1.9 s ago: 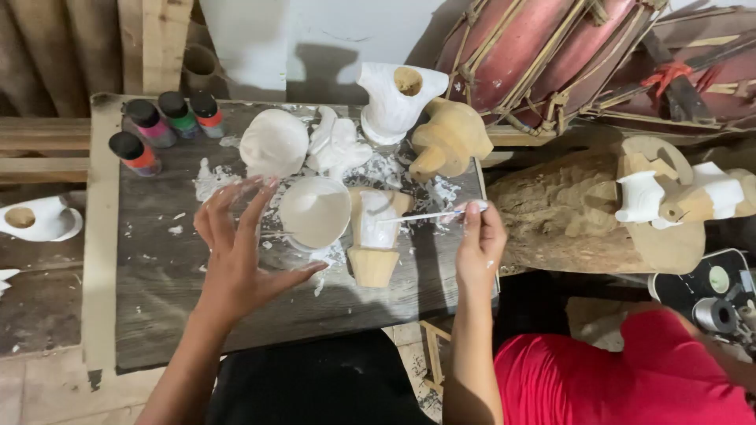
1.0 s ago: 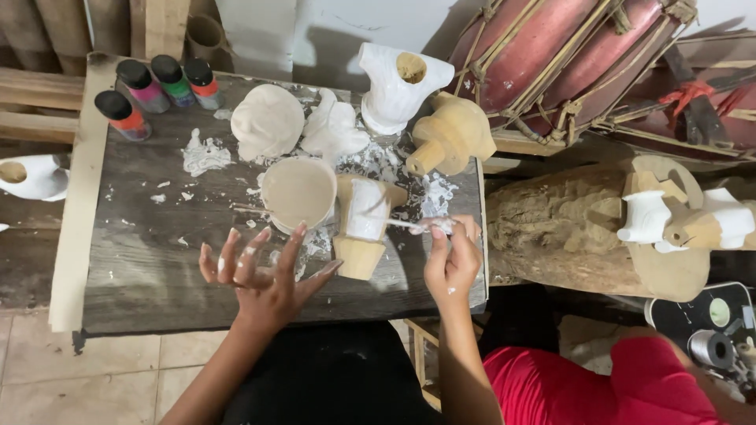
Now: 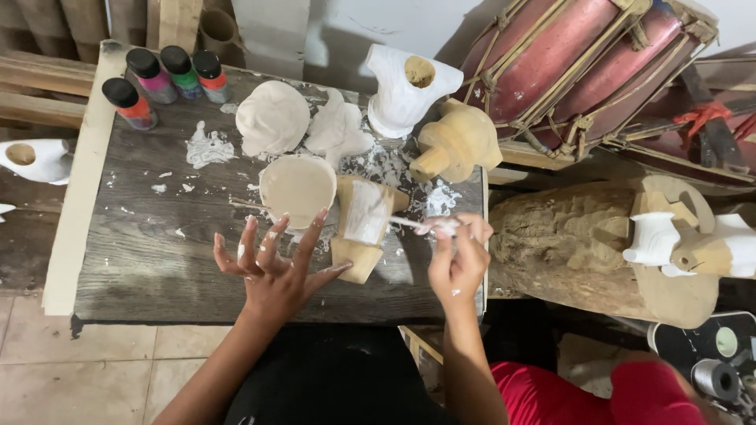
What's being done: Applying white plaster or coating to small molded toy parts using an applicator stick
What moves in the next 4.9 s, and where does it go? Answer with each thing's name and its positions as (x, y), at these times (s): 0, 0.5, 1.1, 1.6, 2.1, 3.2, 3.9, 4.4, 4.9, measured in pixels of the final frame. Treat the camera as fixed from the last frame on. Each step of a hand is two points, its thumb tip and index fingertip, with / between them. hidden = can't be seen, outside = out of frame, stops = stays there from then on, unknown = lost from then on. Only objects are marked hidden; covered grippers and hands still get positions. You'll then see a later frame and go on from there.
thin white applicator stick: (406, 222) (416, 228) (393, 193) (379, 189) (375, 204) (366, 218) (366, 214) (372, 177) (383, 201)
left hand: (345, 262)/(323, 218) (350, 259)/(337, 215) (351, 257)/(336, 212) (341, 257)/(333, 214) (328, 266)/(329, 224) (283, 260)/(296, 242) (290, 265)/(308, 256) (296, 273)/(317, 265) (302, 268)/(326, 264)
right hand: (443, 228)/(430, 229) (456, 223)/(438, 228) (418, 185)/(414, 193) (401, 175)/(399, 183) (395, 194)/(397, 211) (384, 217)/(385, 235) (392, 207)/(389, 226) (398, 170)/(394, 185) (412, 196)/(408, 216)

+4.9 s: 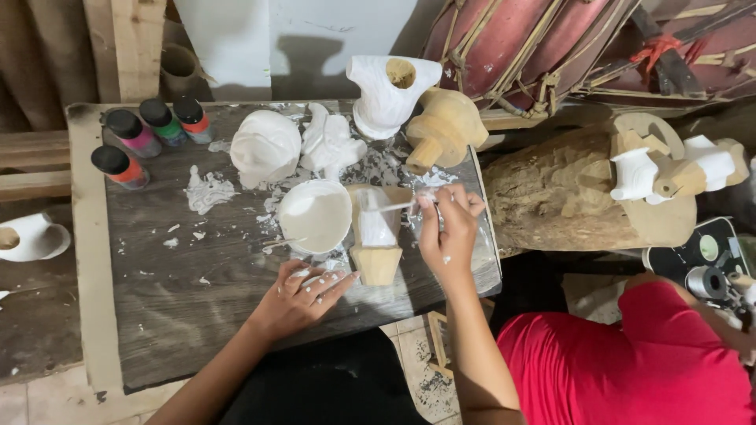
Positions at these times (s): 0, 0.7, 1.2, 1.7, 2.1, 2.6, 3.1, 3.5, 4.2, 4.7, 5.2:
thin white applicator stick: (399, 207) (416, 204) (438, 227) (435, 211) (438, 211) (439, 219) (442, 214) (440, 213) (429, 193) (424, 187) (426, 187)
left hand: (335, 286)/(357, 276) (350, 292)/(372, 278) (369, 291)/(389, 274) (390, 282)/(403, 262) (395, 276)/(405, 253) (394, 265)/(404, 238) (396, 262)/(409, 235) (417, 233)/(433, 208) (392, 266)/(392, 172) (375, 263)/(376, 168) (373, 263)/(370, 168)
right hand: (427, 197)/(426, 216) (448, 204)/(439, 214) (476, 224)/(460, 229) (475, 224)/(462, 226) (477, 225)/(464, 227) (469, 231)/(458, 234) (474, 221)/(462, 229) (472, 215)/(463, 218) (469, 195)/(458, 202) (460, 182)/(446, 189) (461, 179)/(446, 190)

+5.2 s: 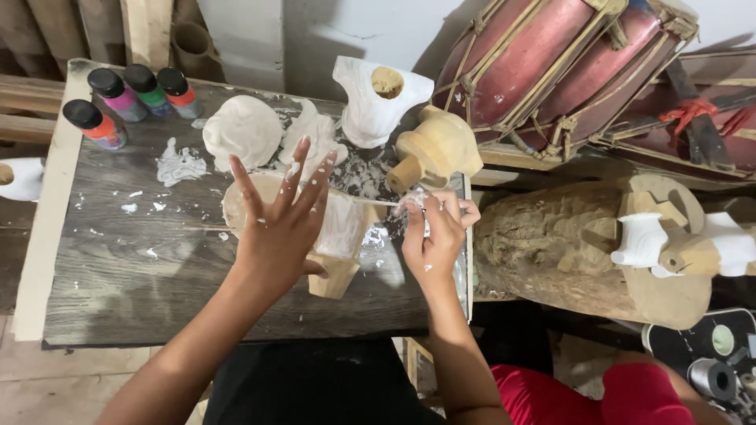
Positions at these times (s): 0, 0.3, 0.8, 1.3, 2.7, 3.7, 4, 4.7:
thin white applicator stick: (380, 203) (372, 194) (379, 195) (376, 205) (340, 196) (323, 193) (256, 173) (241, 186)
white cup of plaster: (257, 205) (257, 205) (257, 205) (257, 205) (249, 183) (241, 179) stops
left hand: (319, 273)/(328, 172) (323, 277)/(323, 184) (300, 296)/(306, 161) (248, 228)/(305, 150) (237, 149)/(224, 138) (225, 151)/(225, 139) (227, 148)/(225, 141) (228, 141)/(224, 134)
right hand: (417, 201)/(403, 210) (410, 195)/(394, 206) (416, 197)/(404, 202) (415, 209)/(406, 216) (362, 193)/(356, 196) (370, 189)/(355, 190) (266, 180)/(254, 175) (249, 181)/(247, 189)

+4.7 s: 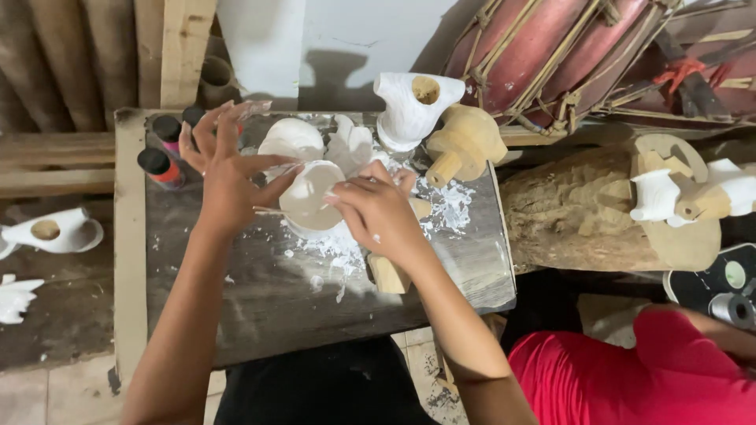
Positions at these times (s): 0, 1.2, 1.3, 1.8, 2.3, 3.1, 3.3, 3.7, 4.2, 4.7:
thin white applicator stick: (328, 203) (417, 208) (417, 211) (408, 206) (404, 210) (410, 230) (417, 227) (441, 220) (448, 226) (449, 229)
partly white-coated wooden puppet torso: (386, 254) (386, 254) (386, 254) (392, 239) (391, 238) (393, 239) (395, 237) (402, 236) (408, 233) (410, 231)
left hand: (296, 165)/(291, 158) (351, 279)/(367, 265) (368, 286)/(374, 253) (394, 302)/(355, 213) (394, 303)/(352, 207) (394, 296)/(349, 214) (397, 293)/(350, 215) (403, 297)/(363, 213) (406, 297)/(369, 213) (409, 294)/(371, 212)
right hand: (336, 198)/(333, 204) (449, 201)/(444, 211) (448, 200)/(445, 213) (431, 192)/(429, 202) (415, 202)/(420, 211) (418, 223)/(423, 231) (440, 219)/(438, 229) (479, 211)/(466, 219) (482, 216)/(470, 225) (482, 222)/(469, 227)

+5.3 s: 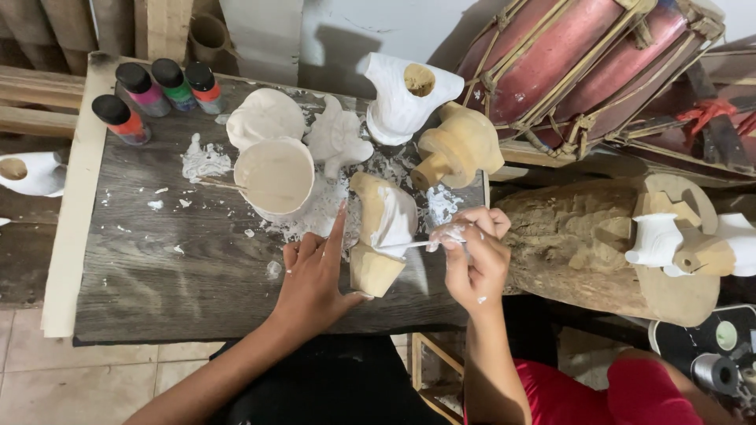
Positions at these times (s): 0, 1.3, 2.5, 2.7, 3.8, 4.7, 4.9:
thin white applicator stick: (411, 244) (424, 202) (414, 196) (408, 200) (414, 237) (415, 253) (425, 235)
partly white-coated wooden puppet torso: (383, 234) (382, 237) (377, 235) stops
left hand: (363, 302)/(338, 210) (356, 303)/(342, 217) (352, 300)/(341, 218) (350, 300)/(341, 220) (338, 294)/(331, 214) (345, 301)/(335, 230) (350, 299)/(345, 228)
right hand: (450, 233)/(438, 241) (466, 210)/(454, 216) (449, 199)/(438, 205) (439, 199)/(431, 204) (450, 240)/(437, 244) (459, 254)/(439, 258) (475, 245)/(455, 246)

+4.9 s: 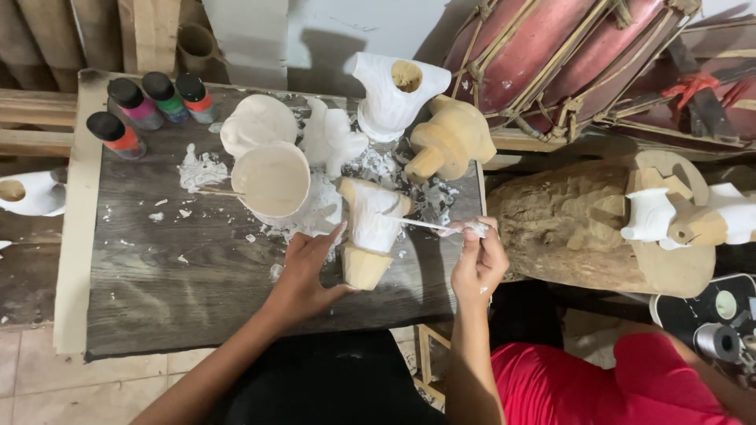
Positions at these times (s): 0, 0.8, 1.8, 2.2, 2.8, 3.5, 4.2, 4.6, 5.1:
thin white applicator stick: (422, 223) (433, 219) (429, 234) (442, 207) (432, 211) (313, 174) (280, 173) (340, 178) (419, 226)
partly white-coated wooden puppet torso: (371, 231) (376, 217) (374, 217) (373, 216) (366, 216) (346, 224) (325, 217) stops
left hand: (354, 293)/(343, 224) (349, 274)/(342, 212) (342, 268)/(336, 214) (333, 268)/(334, 214) (357, 272)/(326, 208) (333, 265)/(321, 223) (250, 261)/(256, 246) (239, 254)/(243, 237) (276, 275)/(287, 266)
right hand: (471, 229)/(452, 232) (477, 221)/(460, 225) (474, 228)/(455, 232) (486, 213)/(468, 214) (480, 211)/(463, 215) (336, 174)/(329, 170) (297, 167)/(294, 173) (406, 167)/(389, 171) (471, 235)/(459, 237)

